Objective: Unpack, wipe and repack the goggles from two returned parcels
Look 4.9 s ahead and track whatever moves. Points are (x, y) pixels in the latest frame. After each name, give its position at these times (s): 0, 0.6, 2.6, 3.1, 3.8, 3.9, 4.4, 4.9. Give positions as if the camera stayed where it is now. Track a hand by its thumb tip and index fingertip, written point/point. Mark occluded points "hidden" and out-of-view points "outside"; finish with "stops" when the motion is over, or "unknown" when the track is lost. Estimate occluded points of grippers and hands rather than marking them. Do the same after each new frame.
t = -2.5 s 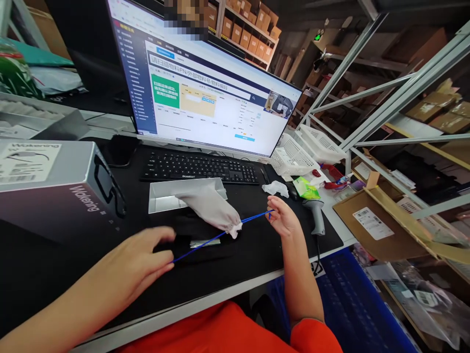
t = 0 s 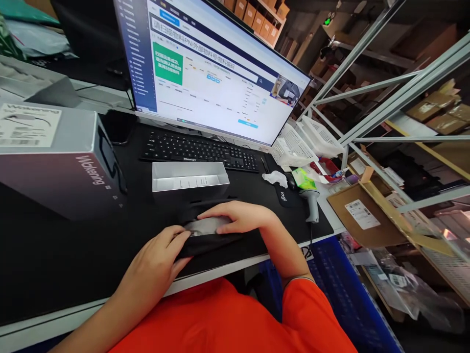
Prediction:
black zippered goggles case: (209, 231) (225, 230) (207, 226) (173, 241) (191, 228) (196, 237) (201, 212) (271, 197)
white inner box tray: (189, 177) (189, 177) (189, 177) (189, 177) (189, 177) (189, 177) (189, 177) (192, 187)
left hand: (189, 251)/(190, 234) (202, 249)/(208, 239) (170, 239)/(186, 214) (166, 240)/(174, 209) (191, 255)/(196, 200) (186, 266)/(213, 212) (210, 249)/(230, 206) (167, 205)/(170, 209)
right hand: (219, 230)/(198, 224) (217, 259)/(214, 227) (230, 232)/(238, 239) (139, 239)/(150, 244) (249, 202)/(240, 220) (244, 188)/(241, 208) (230, 242)/(223, 187) (292, 210)/(300, 178)

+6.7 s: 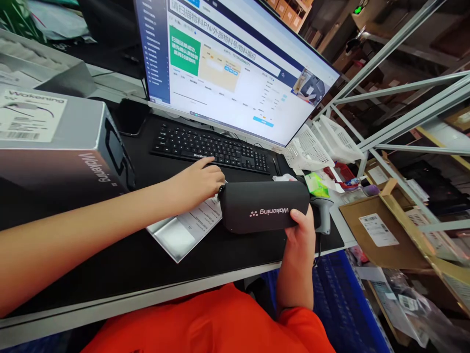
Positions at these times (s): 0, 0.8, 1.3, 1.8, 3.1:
black zippered goggles case: (264, 207) (241, 187) (265, 191) stops
white inner box tray: (187, 224) (181, 228) (200, 215) (199, 218) (188, 224)
small white card: hidden hidden hidden (193, 217) (144, 224)
left hand: (211, 185)/(219, 191) (171, 246)/(166, 219) (197, 217)/(219, 211) (176, 205)/(193, 215) (153, 260)/(153, 239)
right hand: (291, 207)/(291, 184) (267, 171)/(266, 162) (281, 179)/(280, 183) (281, 180)/(284, 170) (216, 202)/(214, 201)

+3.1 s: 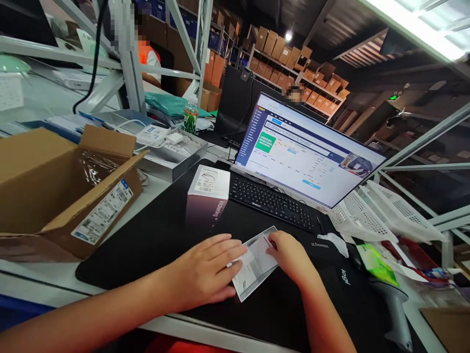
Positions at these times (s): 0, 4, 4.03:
small white card: (236, 253) (228, 221) (228, 221)
right hand: (270, 250)/(268, 248) (283, 273)/(276, 263) (283, 273)/(276, 263)

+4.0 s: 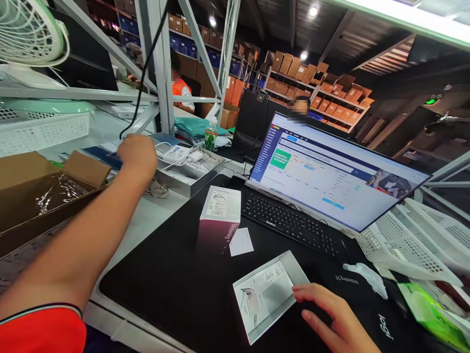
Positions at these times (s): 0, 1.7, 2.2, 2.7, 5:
black zippered goggles case: (342, 281) (337, 282) (341, 281) (334, 330) (303, 312)
white inner box tray: (271, 296) (275, 305) (273, 307) (273, 311) (285, 311)
right hand: (302, 312)/(293, 297) (353, 319)/(341, 264) (361, 306)/(358, 273) outside/(386, 308) (294, 322)/(313, 294)

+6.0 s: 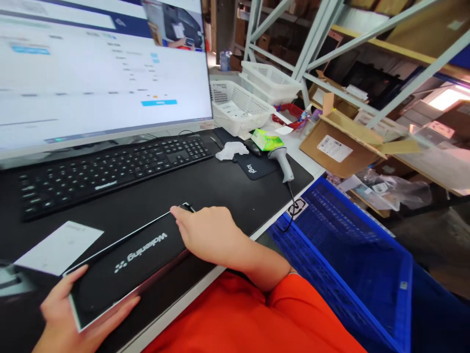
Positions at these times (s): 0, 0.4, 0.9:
black zippered goggles case: (132, 263) (135, 263) (144, 243)
white inner box tray: (134, 270) (146, 263) (144, 262)
left hand: (127, 290)/(83, 258) (135, 288)/(76, 263) (145, 291)/(79, 261)
right hand: (178, 222)/(174, 213) (176, 254)/(138, 229) (177, 235)/(143, 203)

